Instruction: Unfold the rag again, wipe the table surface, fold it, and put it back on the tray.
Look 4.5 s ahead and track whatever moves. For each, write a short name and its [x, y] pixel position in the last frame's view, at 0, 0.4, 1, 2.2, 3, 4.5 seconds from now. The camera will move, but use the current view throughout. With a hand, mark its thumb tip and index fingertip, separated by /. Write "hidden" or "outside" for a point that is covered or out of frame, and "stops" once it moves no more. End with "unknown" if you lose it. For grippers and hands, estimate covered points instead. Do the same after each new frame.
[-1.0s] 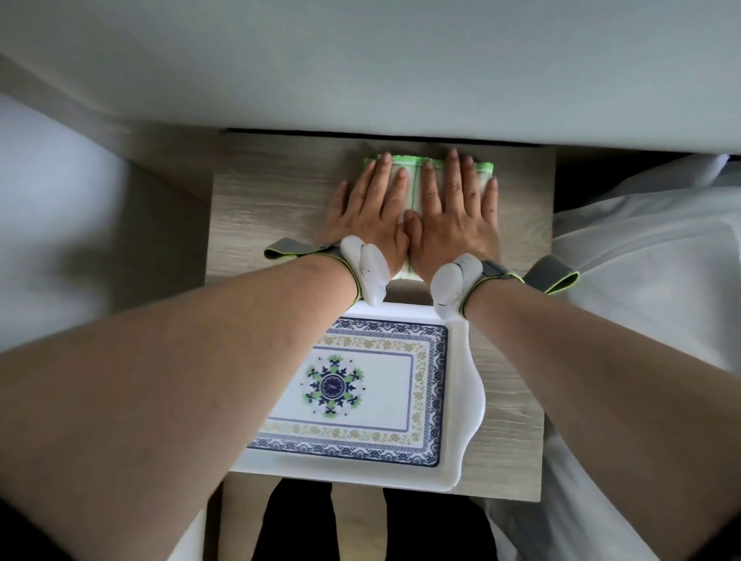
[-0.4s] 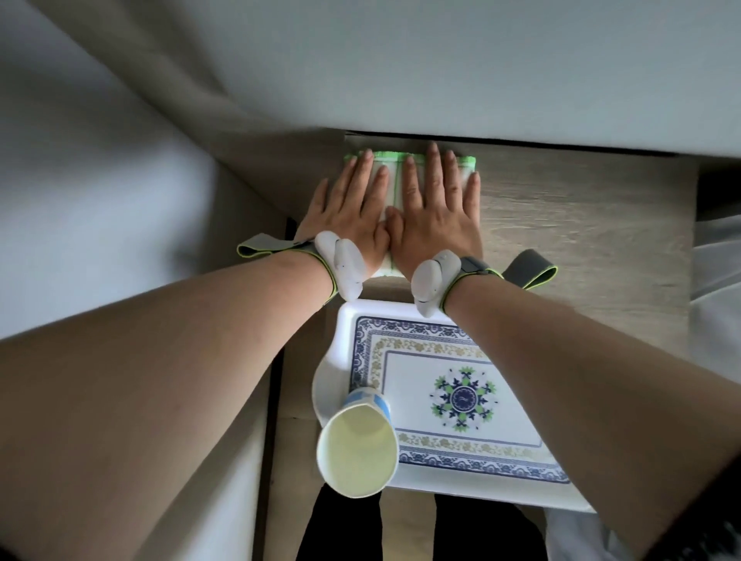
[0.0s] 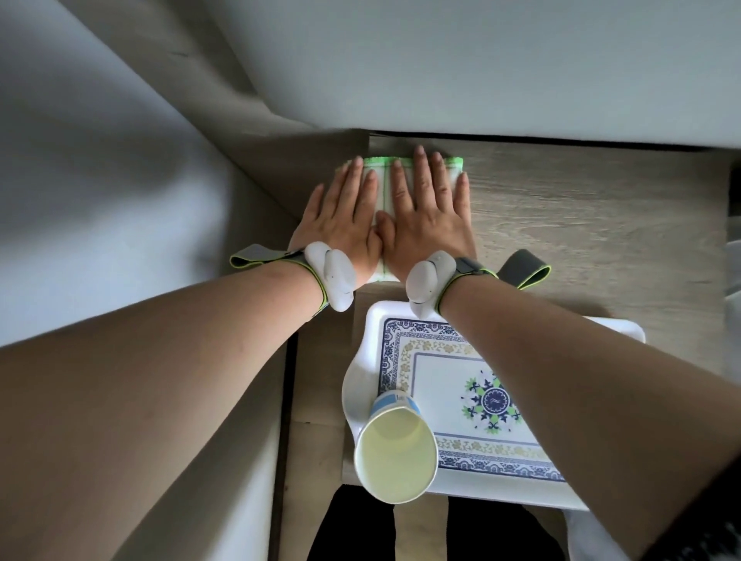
white rag with green trim: [397, 217] [443, 205] [614, 206] [591, 246] [465, 221] [582, 212]
left hand: [371, 223]/[366, 171] [425, 209]/[422, 158] [600, 212]/[600, 158] [578, 256]/[574, 202] [423, 250]/[434, 190] [567, 234]/[566, 174]
right hand: [384, 211]/[400, 160] [436, 200]/[450, 150] [611, 199]/[634, 146] [580, 242]/[606, 191] [452, 214]/[475, 164] [572, 204]/[597, 151]

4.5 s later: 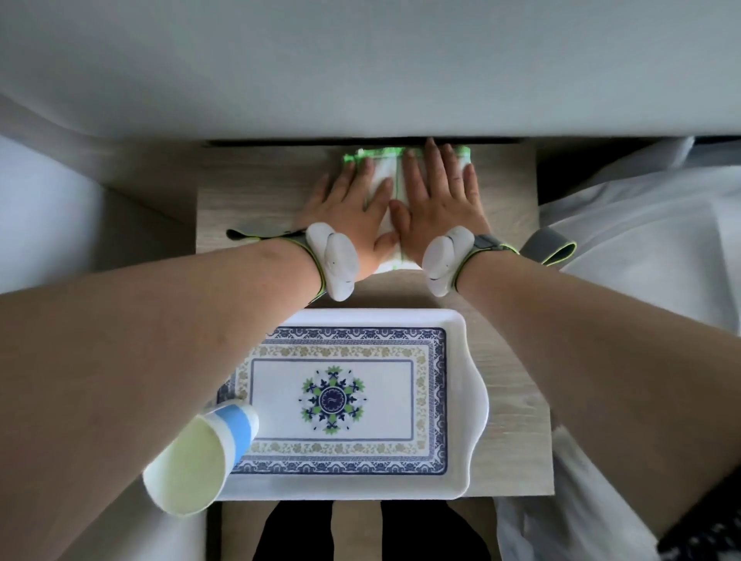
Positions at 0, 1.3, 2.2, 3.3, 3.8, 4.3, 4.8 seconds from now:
white rag with green trim: [408, 208] [448, 218] [409, 320] [392, 414] [391, 406] [392, 341] [390, 276]
white tray with blue floral pattern: [332, 400] [332, 400] [332, 400] [332, 400] [327, 399] [331, 334] [331, 271]
blue and white paper cup: [201, 458] [201, 458] [201, 458] [201, 458] [200, 452] [203, 367] [207, 294]
left hand: [393, 230]/[387, 174] [426, 206]/[389, 207] [363, 314]/[348, 298] [391, 477]/[368, 437] [331, 501]/[350, 494] [339, 414]/[360, 400] [347, 332]/[364, 326]
right hand: [398, 201]/[414, 150] [431, 213]/[479, 155] [465, 284]/[465, 292] [436, 357]/[466, 344] [431, 354]/[457, 350] [432, 293]/[459, 292] [439, 231]/[459, 218]

